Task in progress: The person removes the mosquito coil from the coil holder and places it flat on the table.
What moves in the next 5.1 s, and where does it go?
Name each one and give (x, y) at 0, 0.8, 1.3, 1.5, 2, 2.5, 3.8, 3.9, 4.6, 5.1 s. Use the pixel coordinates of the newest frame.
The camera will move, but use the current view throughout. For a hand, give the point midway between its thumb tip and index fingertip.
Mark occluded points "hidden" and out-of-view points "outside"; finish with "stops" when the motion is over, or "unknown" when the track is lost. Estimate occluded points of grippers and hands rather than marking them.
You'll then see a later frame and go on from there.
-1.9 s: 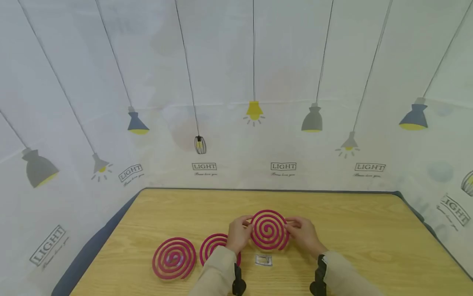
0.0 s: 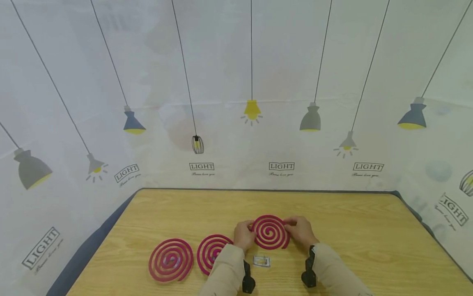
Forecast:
left hand: (256, 222) (256, 224) (256, 226) (257, 224) (254, 225) (253, 221) (239, 211) (236, 211) (227, 216) (215, 225)
right hand: (283, 220) (283, 221) (283, 222) (283, 221) (284, 221) (286, 219) (279, 216) (278, 216) (256, 221) (242, 221)

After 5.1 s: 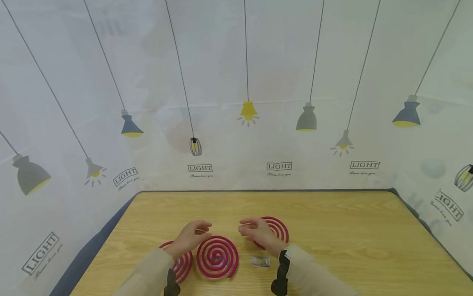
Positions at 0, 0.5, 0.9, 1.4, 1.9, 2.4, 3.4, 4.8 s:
left hand: (213, 226) (208, 230) (207, 233) (209, 235) (211, 237) (211, 238) (212, 239) (211, 233)
right hand: (241, 221) (234, 224) (232, 228) (230, 233) (230, 237) (231, 240) (230, 239) (230, 233)

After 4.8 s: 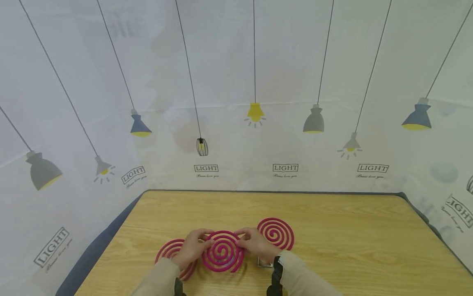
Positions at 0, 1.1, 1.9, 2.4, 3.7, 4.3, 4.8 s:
magenta spiral mosquito coil: (223, 252) (227, 243) (229, 236) (230, 233) (235, 232) stops
left hand: (216, 232) (219, 223) (220, 219) (220, 218) (222, 220) stops
right hand: (235, 233) (242, 227) (246, 222) (245, 219) (249, 220) stops

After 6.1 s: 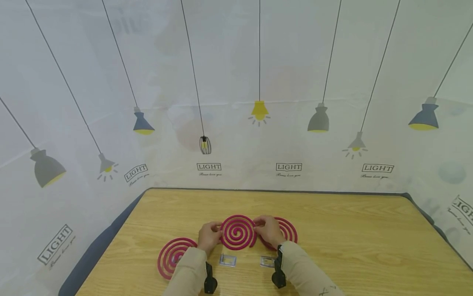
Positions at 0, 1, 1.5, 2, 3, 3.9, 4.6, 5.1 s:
left hand: (224, 224) (224, 225) (219, 221) (211, 219) (199, 223) (187, 223) (176, 229) (172, 234)
right hand: (253, 221) (255, 221) (253, 221) (246, 224) (225, 233) (203, 237) stops

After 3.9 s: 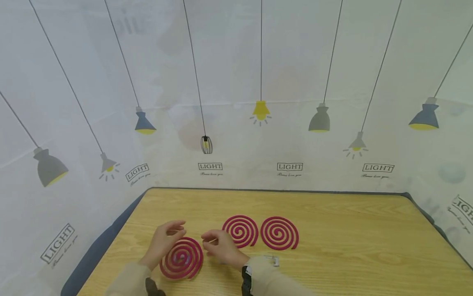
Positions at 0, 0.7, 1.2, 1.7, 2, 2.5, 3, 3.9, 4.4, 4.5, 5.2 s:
magenta spiral mosquito coil: (181, 258) (181, 258) (181, 258) (181, 258) (181, 258) (180, 259) (180, 259) (189, 253) (196, 251) (197, 251) (201, 250)
small metal coil holder: (182, 260) (182, 260) (182, 260) (182, 260) (182, 260) (181, 260) (181, 260) (189, 256) (196, 254) (197, 254) (201, 252)
left hand: (189, 222) (178, 228) (174, 233) (173, 237) (174, 239) (175, 240) (175, 241) (181, 239) (188, 236) stops
right hand: (205, 236) (202, 235) (202, 237) (202, 241) (201, 242) (199, 244) (199, 243) (205, 236) (213, 234) (214, 233) (218, 233)

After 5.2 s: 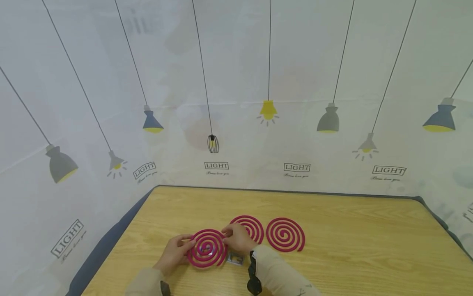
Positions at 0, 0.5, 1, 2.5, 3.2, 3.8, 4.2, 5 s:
magenta spiral mosquito coil: (207, 248) (206, 248) (205, 247) (209, 234) (209, 230) (210, 228) stops
left hand: (197, 234) (197, 234) (196, 232) (199, 221) (198, 219) stops
right hand: (224, 232) (222, 233) (221, 232) (225, 220) (225, 217) stops

